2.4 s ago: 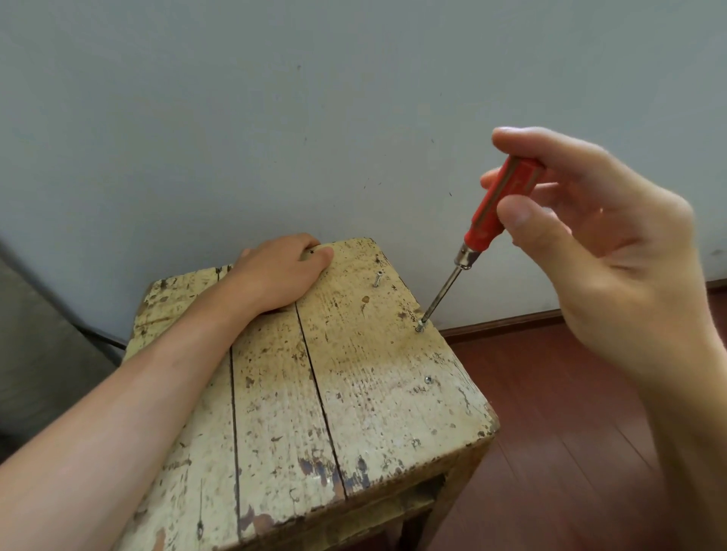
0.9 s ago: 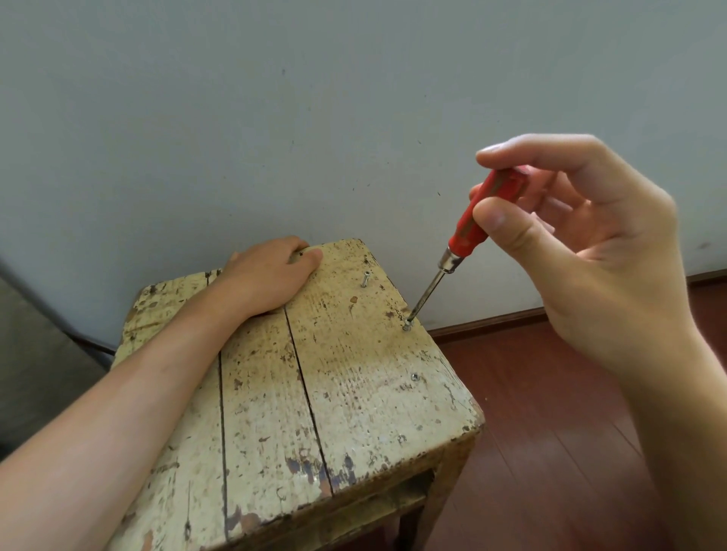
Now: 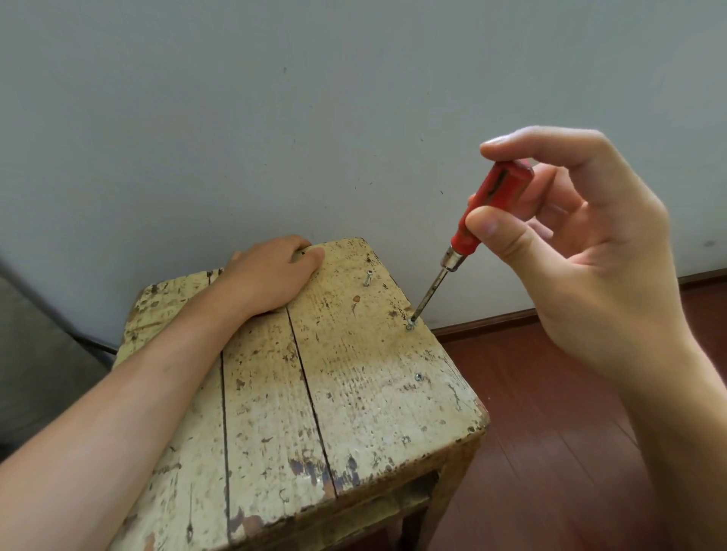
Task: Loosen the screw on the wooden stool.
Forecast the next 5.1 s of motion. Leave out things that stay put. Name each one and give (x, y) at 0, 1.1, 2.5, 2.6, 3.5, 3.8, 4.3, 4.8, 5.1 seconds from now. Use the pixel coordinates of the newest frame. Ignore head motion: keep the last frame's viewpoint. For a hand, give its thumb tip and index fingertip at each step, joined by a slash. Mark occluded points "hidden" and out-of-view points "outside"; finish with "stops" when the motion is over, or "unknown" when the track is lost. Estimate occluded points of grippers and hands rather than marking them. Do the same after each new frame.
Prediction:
red-handled screwdriver: (466, 240) (463, 240) (447, 235) (447, 235) (470, 235) (454, 238) (474, 239) (458, 239) (449, 233)
right hand: (468, 217)/(491, 149) (485, 209)/(485, 153) (417, 139)/(407, 170) (412, 139)/(450, 202) (460, 141)/(448, 154) (415, 147)/(490, 200) (495, 137)/(522, 186) (431, 151)/(463, 202) (423, 143)/(484, 186)

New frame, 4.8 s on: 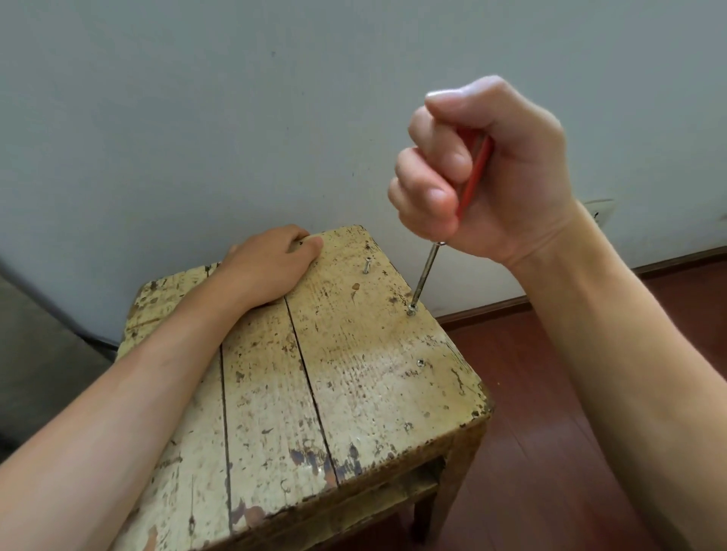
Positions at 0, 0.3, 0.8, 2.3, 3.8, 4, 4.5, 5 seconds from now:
red-handled screwdriver: (452, 215) (445, 212) (460, 208) (434, 209) (447, 206) (447, 210) (450, 210) (445, 214)
right hand: (420, 121)/(455, 174) (414, 117)/(479, 159) (451, 104)/(439, 132) (394, 115)/(472, 159) (431, 102)/(447, 145) (424, 90)/(411, 133) (438, 97)/(493, 148) (415, 120)/(400, 143)

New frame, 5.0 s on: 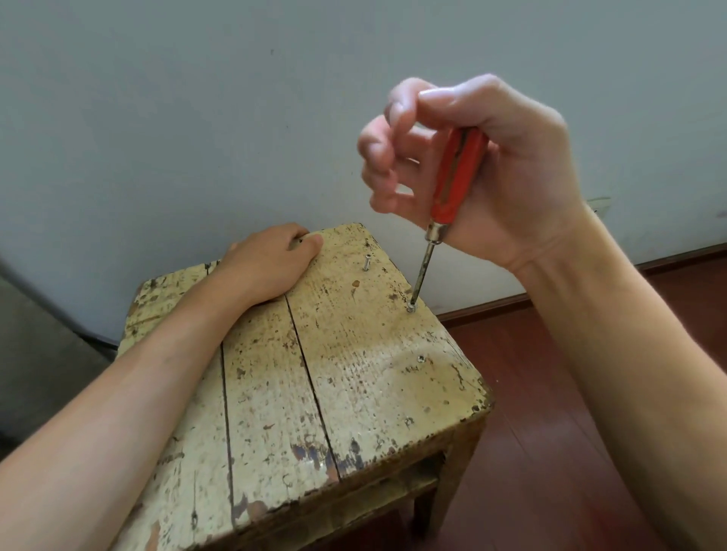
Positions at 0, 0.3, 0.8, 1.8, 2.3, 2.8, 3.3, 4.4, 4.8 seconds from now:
right hand: (414, 117)/(400, 139) (406, 111)/(474, 150) (444, 82)/(465, 154) (422, 107)/(405, 140) (434, 86)/(489, 152) (419, 112)/(384, 125) (448, 107)/(487, 152) (450, 106)/(451, 146) (405, 119)/(460, 170)

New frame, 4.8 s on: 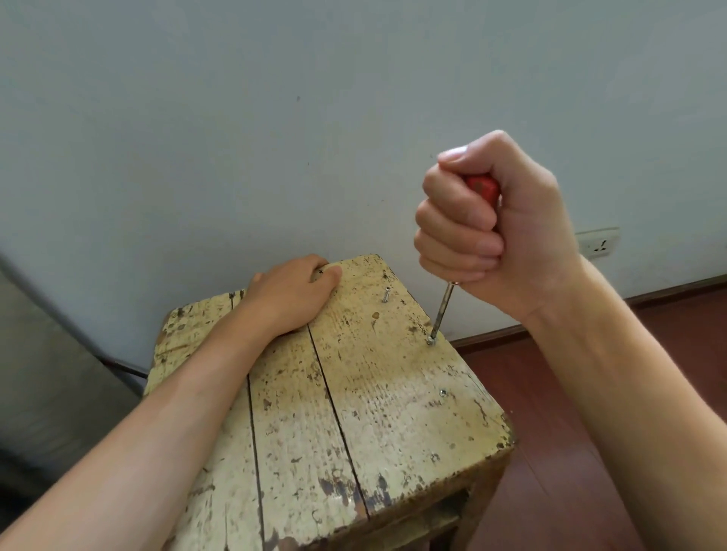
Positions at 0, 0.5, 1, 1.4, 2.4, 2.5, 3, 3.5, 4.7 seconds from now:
right hand: (433, 171)/(489, 221) (444, 172)/(412, 175) (468, 164)/(508, 208) (442, 179)/(424, 167) (429, 187)/(380, 176) (417, 179)/(391, 230) (461, 158)/(467, 203) (427, 176)/(480, 222) (437, 157)/(481, 210)

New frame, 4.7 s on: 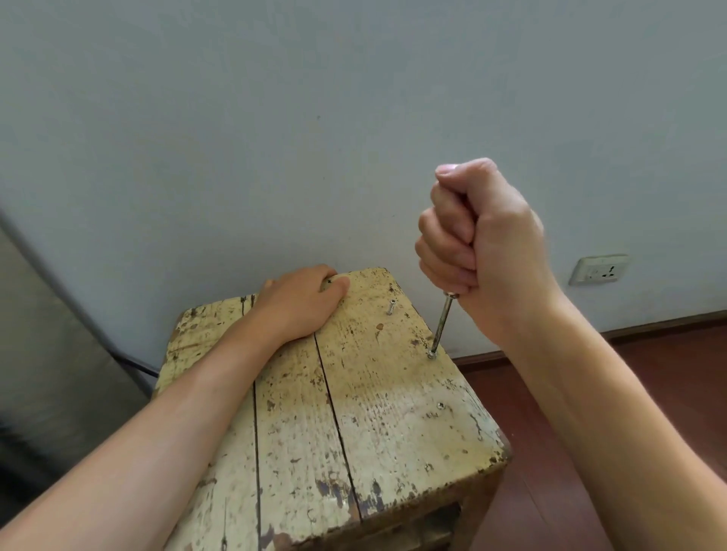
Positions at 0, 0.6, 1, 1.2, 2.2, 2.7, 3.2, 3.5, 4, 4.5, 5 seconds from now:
red-handled screwdriver: (458, 270) (463, 270) (478, 276) (476, 272) (471, 267) (462, 273) (455, 270) (467, 270) (449, 272) (463, 266) (457, 277)
right hand: (444, 180)/(482, 231) (442, 190)/(463, 239) (493, 190)/(509, 239) (471, 187)/(471, 217) (456, 205)/(412, 182) (452, 184)/(496, 230) (406, 191)/(427, 242) (453, 183)/(499, 221) (424, 206)/(415, 250) (460, 183)/(462, 218) (421, 197)/(473, 255)

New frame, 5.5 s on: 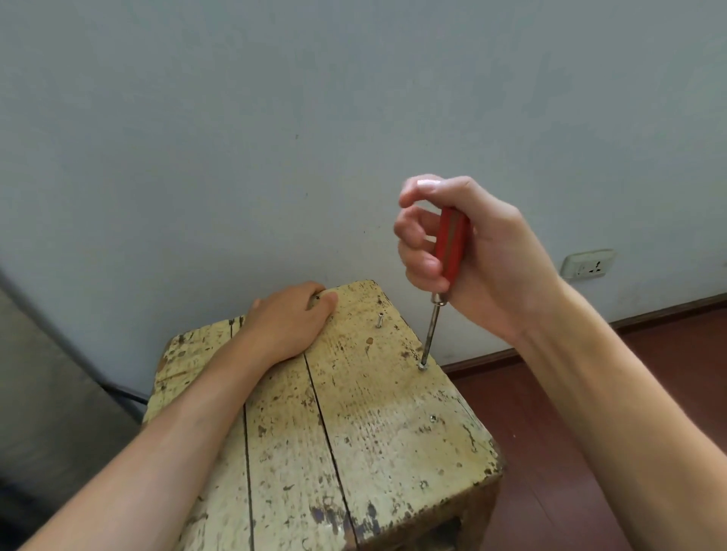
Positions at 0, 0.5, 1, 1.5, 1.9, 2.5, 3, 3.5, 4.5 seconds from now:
red-handled screwdriver: (443, 281) (455, 287) (446, 291) (450, 283) (438, 297) (447, 284) (439, 284) (438, 288) (438, 297)
right hand: (417, 193)/(409, 215) (458, 197)/(477, 252) (423, 232)/(377, 238) (446, 190)/(472, 235) (398, 230)/(406, 279) (429, 205)/(410, 211) (413, 197)/(456, 239) (401, 222)/(364, 224) (392, 219)/(440, 289)

